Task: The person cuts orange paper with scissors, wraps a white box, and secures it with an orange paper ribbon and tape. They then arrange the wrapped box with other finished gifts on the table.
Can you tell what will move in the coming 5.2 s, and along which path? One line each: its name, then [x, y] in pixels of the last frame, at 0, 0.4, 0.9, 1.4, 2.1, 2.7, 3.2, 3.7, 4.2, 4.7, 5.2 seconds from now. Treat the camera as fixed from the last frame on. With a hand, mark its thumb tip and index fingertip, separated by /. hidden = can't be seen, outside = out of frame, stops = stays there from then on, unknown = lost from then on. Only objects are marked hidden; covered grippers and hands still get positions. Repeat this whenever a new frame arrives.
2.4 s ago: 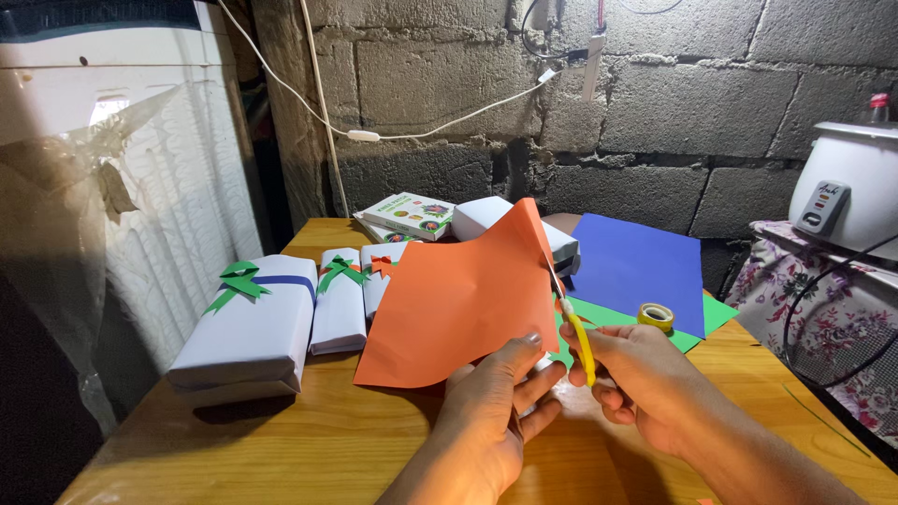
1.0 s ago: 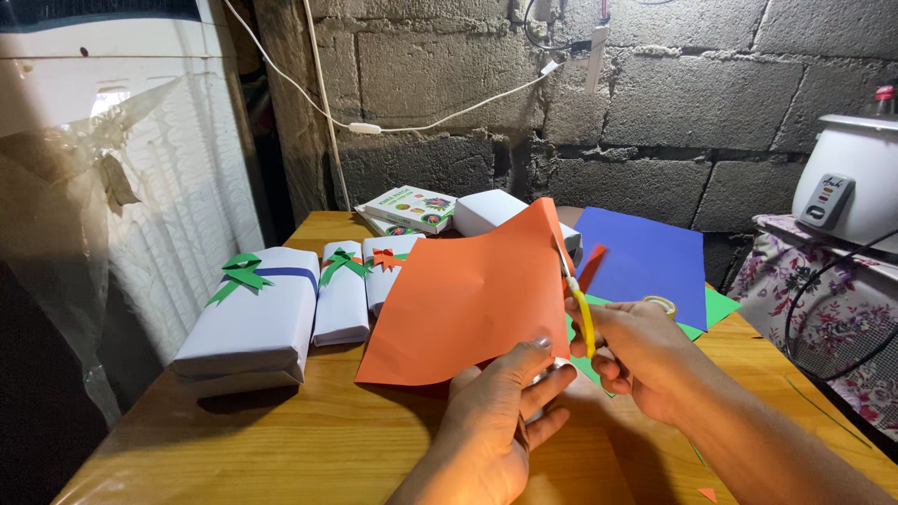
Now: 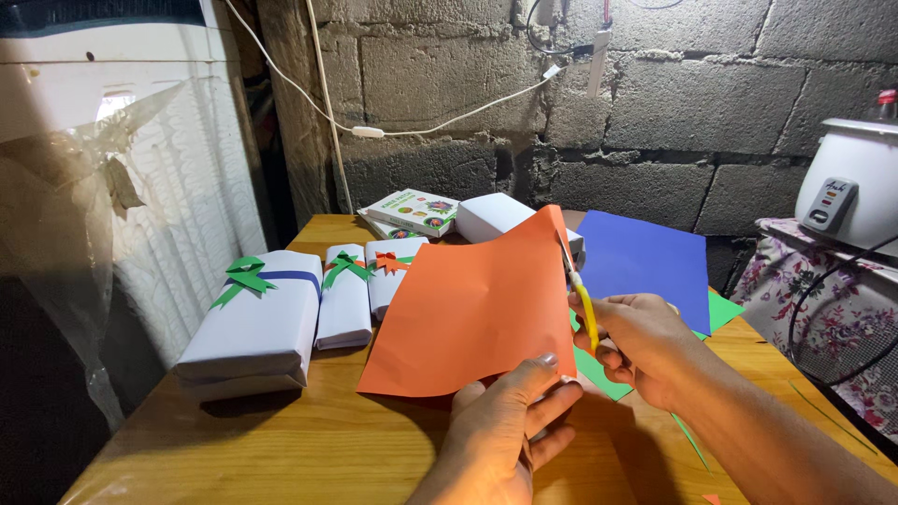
orange paper sheet: [477, 309] [480, 311] [484, 313] [485, 315] [478, 321] [477, 323] [476, 326] [466, 327] [503, 322] [562, 350] [588, 305]
yellow-handled scissors: [579, 288] [583, 282] [587, 273] [584, 265] [575, 263] [571, 259] [571, 260] [638, 260] [681, 307] [693, 312] [712, 320]
left hand: [550, 353]/[529, 353] [549, 363]/[524, 366] [548, 373]/[523, 371] [553, 372]/[529, 369] [550, 377]/[526, 373] [550, 380]/[526, 379] [548, 384]/[529, 384] [512, 377]/[521, 378] [520, 394]/[524, 393] [464, 362]/[485, 401] [463, 336]/[472, 363]
right hand: [576, 298]/[574, 324] [585, 294]/[577, 314] [580, 280]/[584, 307] [586, 277]/[578, 291] [570, 275]/[571, 296] [572, 276]/[569, 294] [568, 272]/[567, 292] [641, 273]/[660, 278] [695, 301]/[700, 304] [629, 302]/[630, 306] [697, 278]/[691, 267]

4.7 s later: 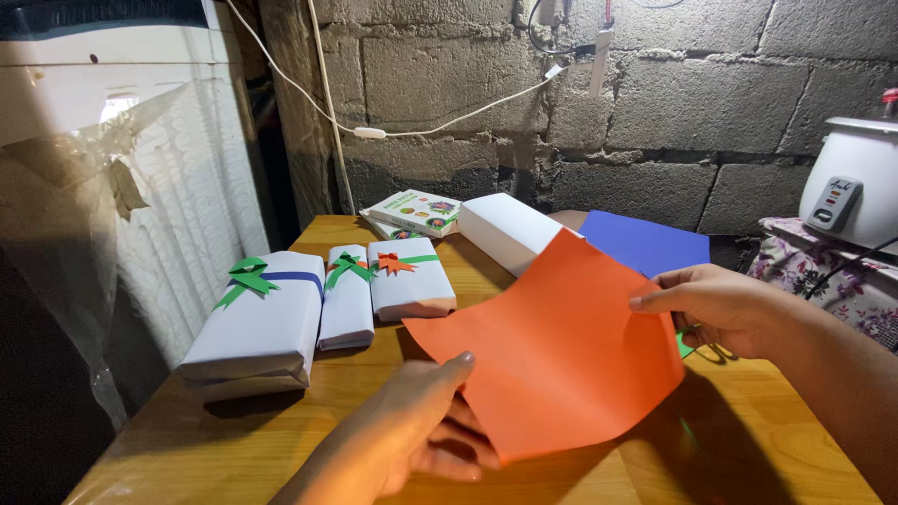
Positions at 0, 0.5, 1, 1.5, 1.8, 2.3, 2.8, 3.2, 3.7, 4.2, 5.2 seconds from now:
orange paper sheet: [561, 353] [589, 307] [691, 221] [638, 254] [637, 258] stops
yellow-handled scissors: [693, 317] [710, 328] stops
orange paper strip: [591, 352] [591, 352] [591, 352] [591, 352] [591, 352] [600, 390] [646, 386] [685, 377] [581, 273] [588, 282] [576, 281]
plain white wrapped box: [511, 230] [511, 230] [511, 230] [532, 228] [534, 230] [527, 244] [512, 263] stops
left hand: [465, 365]/[486, 404] [463, 339]/[472, 367] [520, 281]/[528, 240] [505, 285]/[557, 262] [517, 281]/[539, 268] [493, 266]/[503, 272] [498, 288]/[503, 270] [496, 314]/[499, 268] [509, 307]/[502, 265] [517, 310]/[500, 271] [514, 314]/[499, 274]
right hand: [631, 304]/[631, 309] [698, 280]/[692, 269] [729, 253]/[725, 256] [679, 270]/[696, 287] [688, 263]/[722, 264] [566, 311]/[589, 312] [593, 304]/[594, 300] [581, 302]/[574, 288] [548, 297]/[564, 286] [553, 316]/[563, 299] [544, 301]/[568, 293]

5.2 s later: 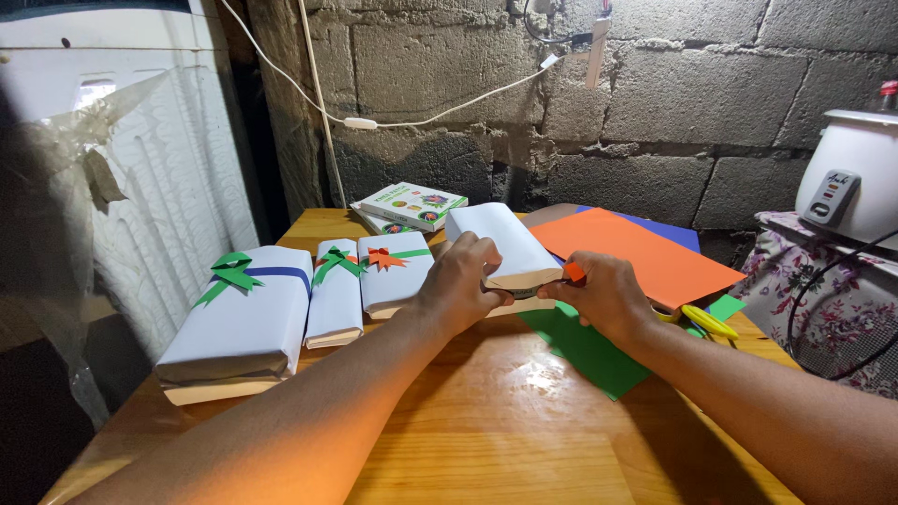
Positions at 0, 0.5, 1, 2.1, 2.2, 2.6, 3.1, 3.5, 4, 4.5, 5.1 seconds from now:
orange paper strip: [572, 272] [577, 262] hidden [636, 398] [627, 396] [619, 374] [624, 362] [645, 375] [614, 375] [612, 369] [688, 401]
plain white wrapped box: [505, 252] [506, 253] [500, 258] [527, 354] [523, 353] [516, 342] stops
left hand: [510, 306]/[494, 266] [520, 294]/[487, 261] [480, 249]/[464, 254] [505, 443]/[497, 350] [493, 441]/[485, 340] [508, 424]/[486, 360] [511, 425]/[471, 306] [471, 293]/[437, 256] [498, 426]/[476, 299] [498, 420]/[462, 297] [530, 437]/[462, 295]
right hand: [540, 293]/[564, 285] [543, 280]/[561, 283] [557, 238]/[543, 270] [579, 446]/[609, 406] [572, 442]/[601, 399] [557, 412]/[589, 382] [565, 409]/[586, 339] [595, 428]/[602, 370] [564, 416]/[584, 356] [565, 412]/[585, 352] [573, 288]/[579, 310]

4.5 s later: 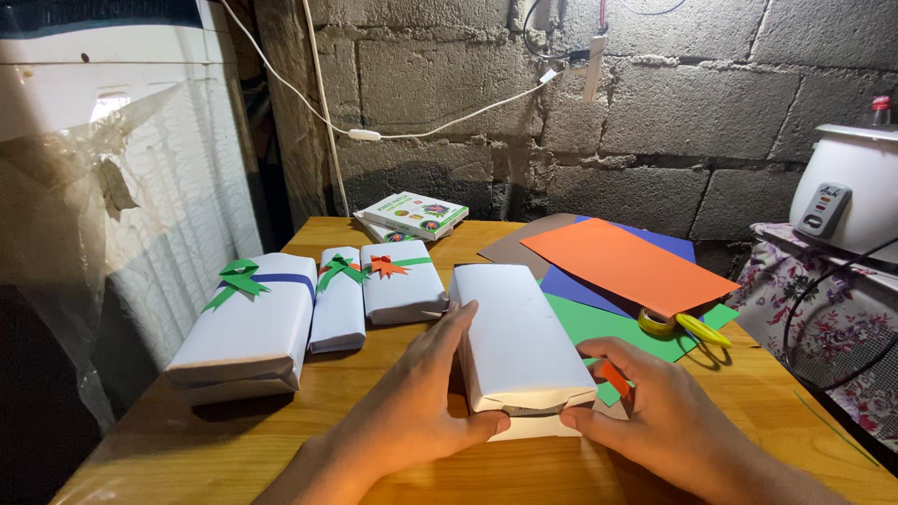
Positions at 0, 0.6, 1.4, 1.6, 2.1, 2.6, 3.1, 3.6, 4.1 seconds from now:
orange paper strip: [613, 377] [688, 410] [628, 351] [630, 350] [693, 445] [712, 447] [685, 449] [685, 450] [677, 427]
plain white wrapped box: [518, 345] [519, 347] [525, 348] [527, 349] [521, 348] [529, 356] [531, 323] [539, 296] [528, 282]
left hand: [500, 427]/[466, 306] [532, 444]/[466, 304] [572, 438]/[504, 317] [575, 439]/[502, 322] [450, 308]/[490, 331] [487, 343]/[470, 345] [486, 334]/[483, 331] [486, 354]/[463, 278] [482, 357]/[479, 286]
right hand: [566, 420]/[587, 361] [574, 297]/[580, 319] [527, 269]/[511, 262] [533, 267]/[530, 257] [564, 334]/[568, 347] [576, 337]/[582, 350] [579, 325]/[566, 317] [574, 340]/[580, 301] [551, 342]/[553, 275]

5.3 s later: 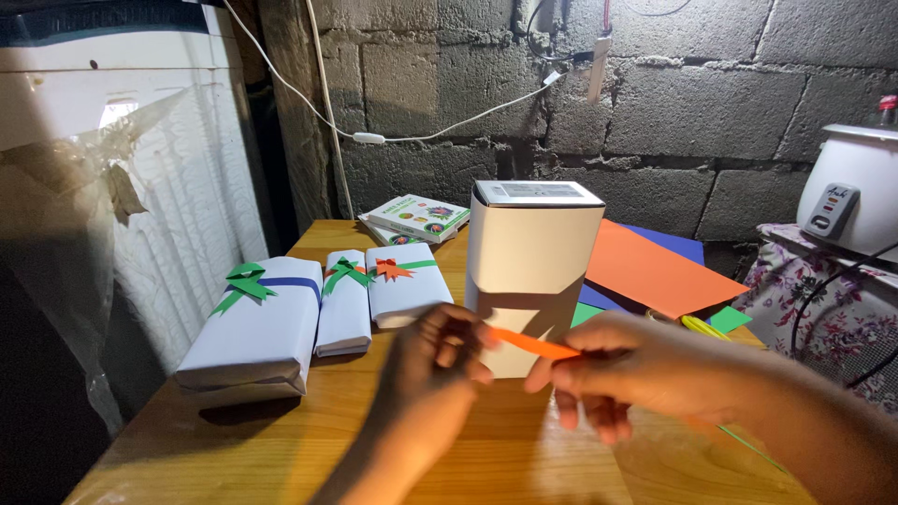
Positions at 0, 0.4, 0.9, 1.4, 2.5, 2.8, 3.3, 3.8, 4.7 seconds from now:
orange paper strip: [540, 346] [541, 288] [552, 266] [538, 263] [532, 271] [530, 280] [542, 300] [556, 323] [557, 373]
plain white wrapped box: [530, 278] [530, 278] [530, 278] [530, 278] [529, 280] [537, 283] [546, 293] [564, 312] [570, 321]
left hand: [488, 326]/[488, 328] [411, 284]/[415, 289] [412, 269]/[416, 278] [407, 245]/[413, 252] [455, 231]/[462, 240] [470, 239]/[477, 246] [496, 251]/[504, 252] [522, 276]/[525, 235] [508, 284]/[514, 262]
right hand: [553, 374]/[536, 386] [660, 298]/[629, 307] [683, 261]/[669, 267] [660, 260]/[647, 259] [581, 238]/[569, 240] [565, 232]/[555, 227] [557, 229]/[539, 232] [545, 235]/[519, 249] [604, 254]/[583, 253]

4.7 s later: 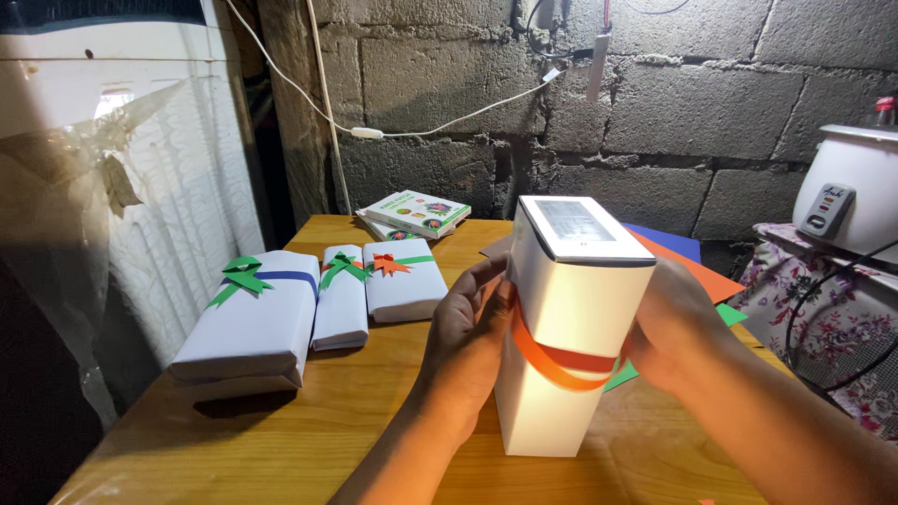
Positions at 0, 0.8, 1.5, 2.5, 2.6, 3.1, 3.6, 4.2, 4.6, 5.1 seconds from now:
orange paper strip: [558, 375] [644, 421] [657, 416] [586, 437] [586, 438] [491, 403] stops
plain white wrapped box: [571, 323] [575, 313] [517, 273] stops
yellow tape roll: hidden hidden hidden [642, 325] [627, 329] [532, 429] [540, 404] [541, 400] [534, 381] [527, 377]
left hand: [510, 284]/[516, 263] [620, 403]/[518, 263] [481, 287]/[447, 230] [463, 377]/[441, 379] [459, 383]/[436, 386] [460, 361]/[433, 336] [544, 415]/[535, 398] [534, 383]/[530, 386] [526, 364]/[523, 377] [510, 353]/[521, 373]
right hand: [606, 256]/[585, 255] [584, 271]/[583, 280] [624, 272]/[607, 278] [639, 336]/[648, 325] [628, 343]/[635, 336] [554, 453]/[540, 431] [555, 432]/[545, 417] [548, 421]/[535, 405] [547, 393]/[532, 382] [549, 385]/[534, 371]

